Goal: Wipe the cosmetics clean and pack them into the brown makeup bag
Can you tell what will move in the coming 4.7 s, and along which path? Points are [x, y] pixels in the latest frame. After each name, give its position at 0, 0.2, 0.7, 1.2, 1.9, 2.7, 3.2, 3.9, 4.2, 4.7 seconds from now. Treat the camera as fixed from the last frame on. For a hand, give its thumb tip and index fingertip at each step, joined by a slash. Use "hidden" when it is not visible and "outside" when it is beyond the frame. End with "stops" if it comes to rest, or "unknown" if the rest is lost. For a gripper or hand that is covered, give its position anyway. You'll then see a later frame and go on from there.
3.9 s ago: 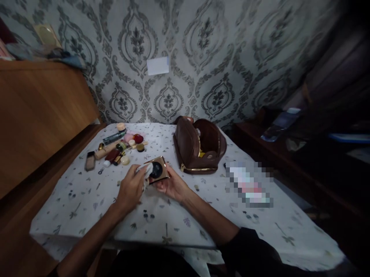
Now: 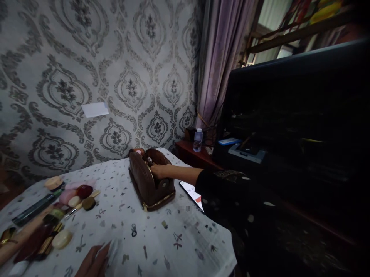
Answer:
white wipe: hidden hidden [112, 258] [109, 257] [105, 265] outside outside [58, 264] [78, 261] [84, 243]
beige foundation bottle with black cap: outside outside outside outside outside outside outside [81, 249] [101, 246] [107, 251]
right hand: [151, 177]/[149, 176] [153, 178]/[149, 176] [160, 186]/[155, 182] unknown

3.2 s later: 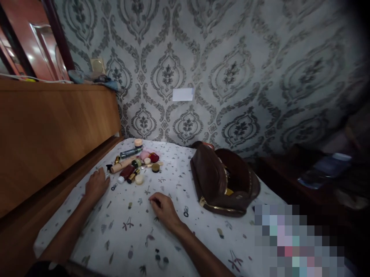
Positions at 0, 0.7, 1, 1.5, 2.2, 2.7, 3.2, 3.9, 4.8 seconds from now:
white wipe: [123, 185] [143, 194] [153, 202] [155, 193] [170, 202] [154, 190] [161, 192] stops
beige foundation bottle with black cap: [108, 168] [154, 195] [165, 204] [165, 210] [170, 206] [167, 209] [169, 207] [167, 208] [170, 204]
left hand: [109, 175]/[104, 173] [148, 204]/[147, 189] [160, 201]/[158, 198] [164, 190]/[162, 190] [167, 209]/[176, 200] [158, 191]/[160, 192] [161, 197]/[167, 189] [158, 193]/[162, 189] [160, 196]/[165, 190]
right hand: [153, 203]/[148, 202] [156, 198]/[153, 192] [169, 191]/[164, 194] [166, 193]/[159, 201] [169, 191]/[167, 195] [164, 197]/[163, 195] [168, 194]/[167, 192] [166, 196]/[164, 192] [168, 194]/[167, 192]

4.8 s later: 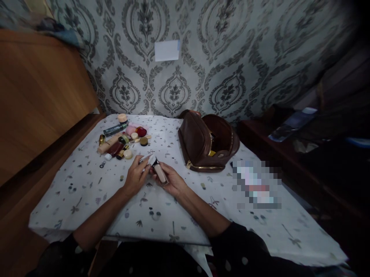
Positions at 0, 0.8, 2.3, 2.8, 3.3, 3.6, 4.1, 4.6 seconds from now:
white wipe: [150, 160] [142, 168] [154, 163] [164, 178] [159, 168] [158, 167] [163, 174] [155, 164]
beige foundation bottle with black cap: [160, 172] [158, 172] [162, 167] [164, 163] [162, 163] [160, 164] [164, 162] [163, 166]
left hand: [150, 165]/[154, 160] [145, 160]/[145, 162] [153, 173]/[160, 161] [159, 184]/[172, 178] [156, 177]/[165, 167] [154, 174]/[162, 163] [159, 182]/[171, 174] [152, 170]/[157, 158]
right hand: [157, 163]/[157, 162] [157, 165]/[152, 165] [162, 160]/[160, 162] [166, 156]/[162, 161] unknown

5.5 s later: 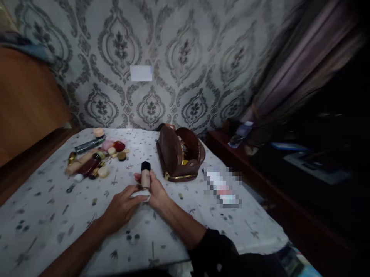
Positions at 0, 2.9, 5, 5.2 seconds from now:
right hand: [149, 166]/[138, 174] [193, 149]/[186, 143] [188, 163]/[185, 158] [188, 160]/[193, 162]

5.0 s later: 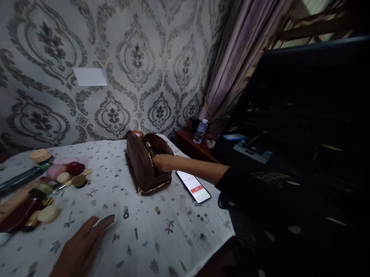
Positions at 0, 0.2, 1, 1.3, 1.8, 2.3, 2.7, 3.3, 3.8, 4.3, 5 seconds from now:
white wipe: [108, 225] hidden hidden hidden hidden outside hidden hidden hidden hidden [109, 218]
pink cosmetic tube: [65, 162] [65, 162] [65, 162] [65, 162] [65, 162] [65, 162] [65, 162] [65, 162] [74, 159] [91, 167] [89, 217]
left hand: [97, 233]/[108, 217] [97, 233]/[110, 217] [87, 229]/[104, 214] [44, 224]/[61, 205] outside outside [65, 210]/[73, 199] [81, 210]/[87, 204] [81, 210]/[88, 203] [72, 213]/[82, 201] [103, 231]/[116, 217]
right hand: [158, 172]/[156, 167] [156, 170]/[162, 171] [145, 196]/[139, 191] [112, 227]/[104, 225] [79, 248]/[72, 256] [82, 249]/[74, 257] [85, 230]/[81, 237] [83, 157]/[83, 155] [81, 157]/[85, 155] [100, 165]/[99, 173] [116, 224]/[114, 228]

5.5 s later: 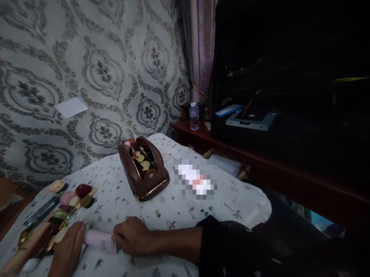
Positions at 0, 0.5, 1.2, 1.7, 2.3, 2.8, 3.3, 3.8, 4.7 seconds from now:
white wipe: [86, 230] [66, 234] [92, 231] [107, 237] [68, 237] [69, 249] [71, 261] [102, 249] [70, 267]
pink cosmetic tube: [101, 241] [87, 246] [87, 252] [75, 260] [55, 273] [69, 265] [79, 264] [62, 271] [72, 268]
left hand: [81, 230]/[84, 226] [73, 222]/[68, 243] [93, 226]/[96, 235] [115, 242]/[110, 239] [55, 218]/[66, 222] unknown
right hand: [112, 241]/[116, 241] [116, 243]/[110, 234] [113, 242]/[116, 245] [114, 244]/[119, 247] outside/[90, 258] [108, 261]/[100, 243] [114, 253]/[109, 241] [114, 254]/[112, 245] [111, 251]/[104, 245]

